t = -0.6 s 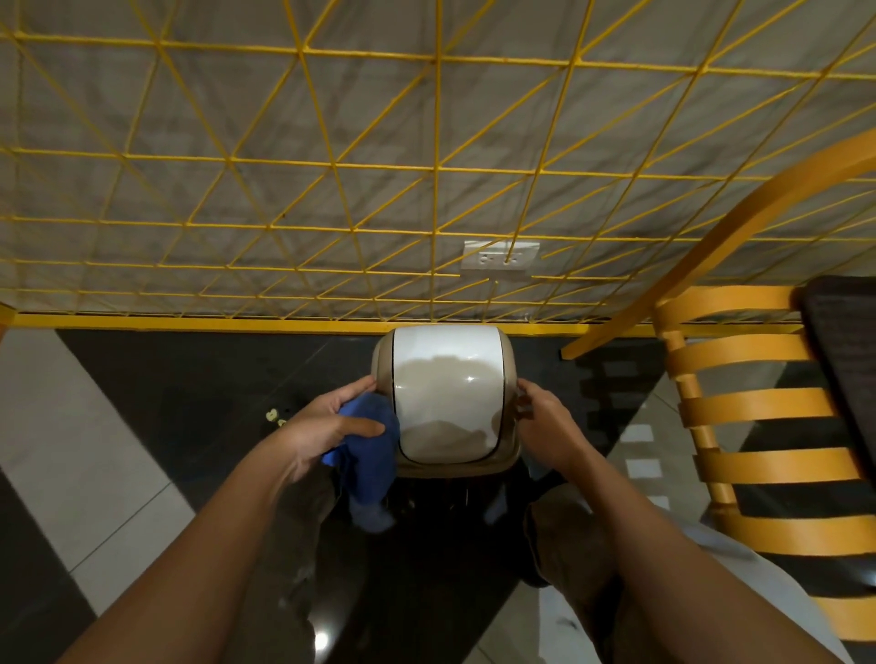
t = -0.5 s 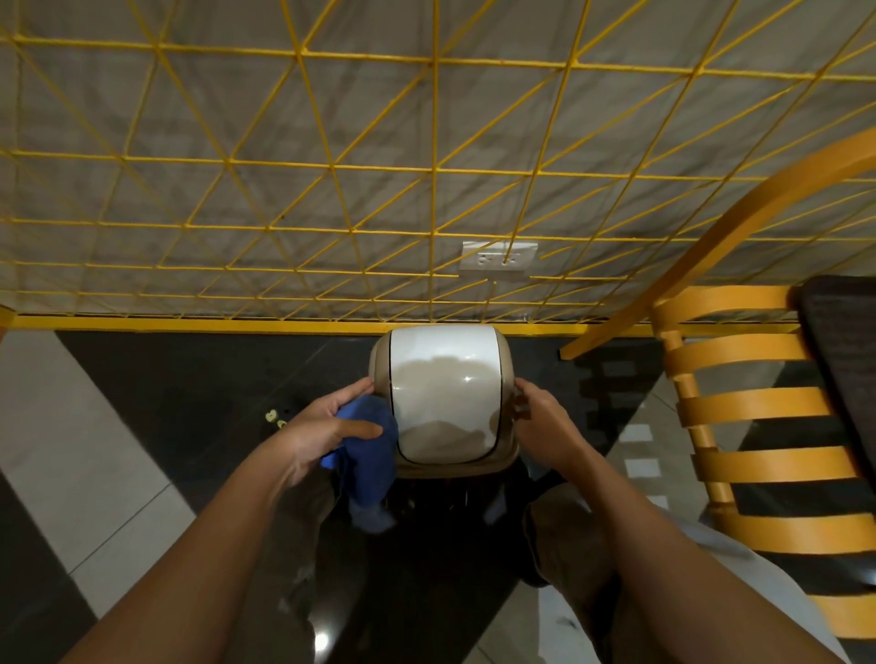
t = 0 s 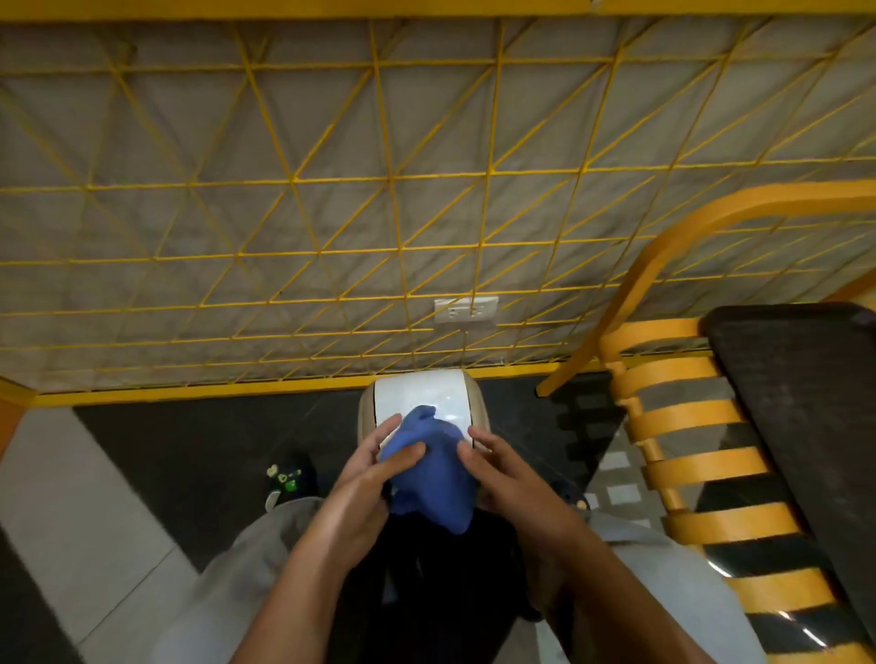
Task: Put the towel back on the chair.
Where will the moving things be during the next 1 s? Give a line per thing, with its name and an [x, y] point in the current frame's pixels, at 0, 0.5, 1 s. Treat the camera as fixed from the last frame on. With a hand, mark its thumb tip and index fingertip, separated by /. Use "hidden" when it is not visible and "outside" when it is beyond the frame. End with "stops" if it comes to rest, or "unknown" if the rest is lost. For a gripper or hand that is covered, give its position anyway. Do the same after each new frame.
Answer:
blue towel: [430, 468] [796, 394] outside
left hand: [434, 444]/[415, 424] [753, 401]/[734, 347] [819, 425]/[816, 403]
right hand: [456, 448]/[454, 432] [796, 396]/[785, 372] outside

